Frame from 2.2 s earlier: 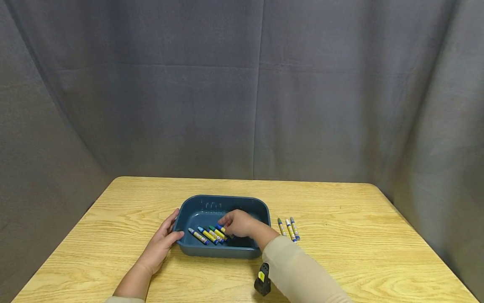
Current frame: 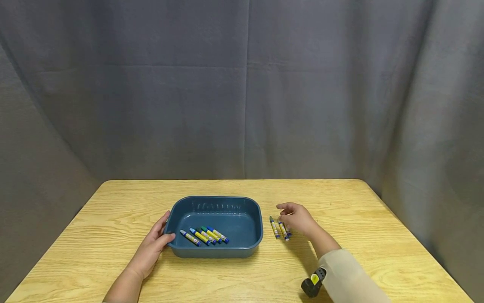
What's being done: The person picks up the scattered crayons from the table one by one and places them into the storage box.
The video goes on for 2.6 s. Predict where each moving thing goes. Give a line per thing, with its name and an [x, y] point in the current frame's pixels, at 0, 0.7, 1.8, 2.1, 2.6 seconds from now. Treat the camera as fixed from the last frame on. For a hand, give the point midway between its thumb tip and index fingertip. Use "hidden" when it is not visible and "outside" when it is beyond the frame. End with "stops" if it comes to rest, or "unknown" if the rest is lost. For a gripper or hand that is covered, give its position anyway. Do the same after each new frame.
gray-blue crayon: [287, 228] [287, 226] [285, 213] [275, 206] [250, 202]
right hand: [277, 208] [285, 216] [282, 204] [273, 197] [251, 193]

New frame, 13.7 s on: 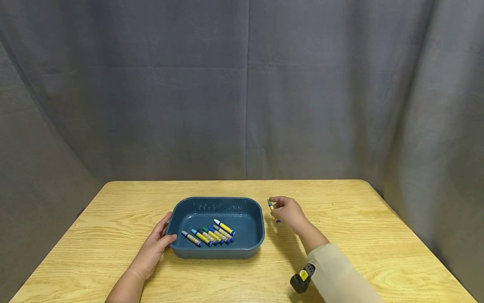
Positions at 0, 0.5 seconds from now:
dark green crayon: [273, 210] [254, 202]
right hand: [270, 203] [254, 195]

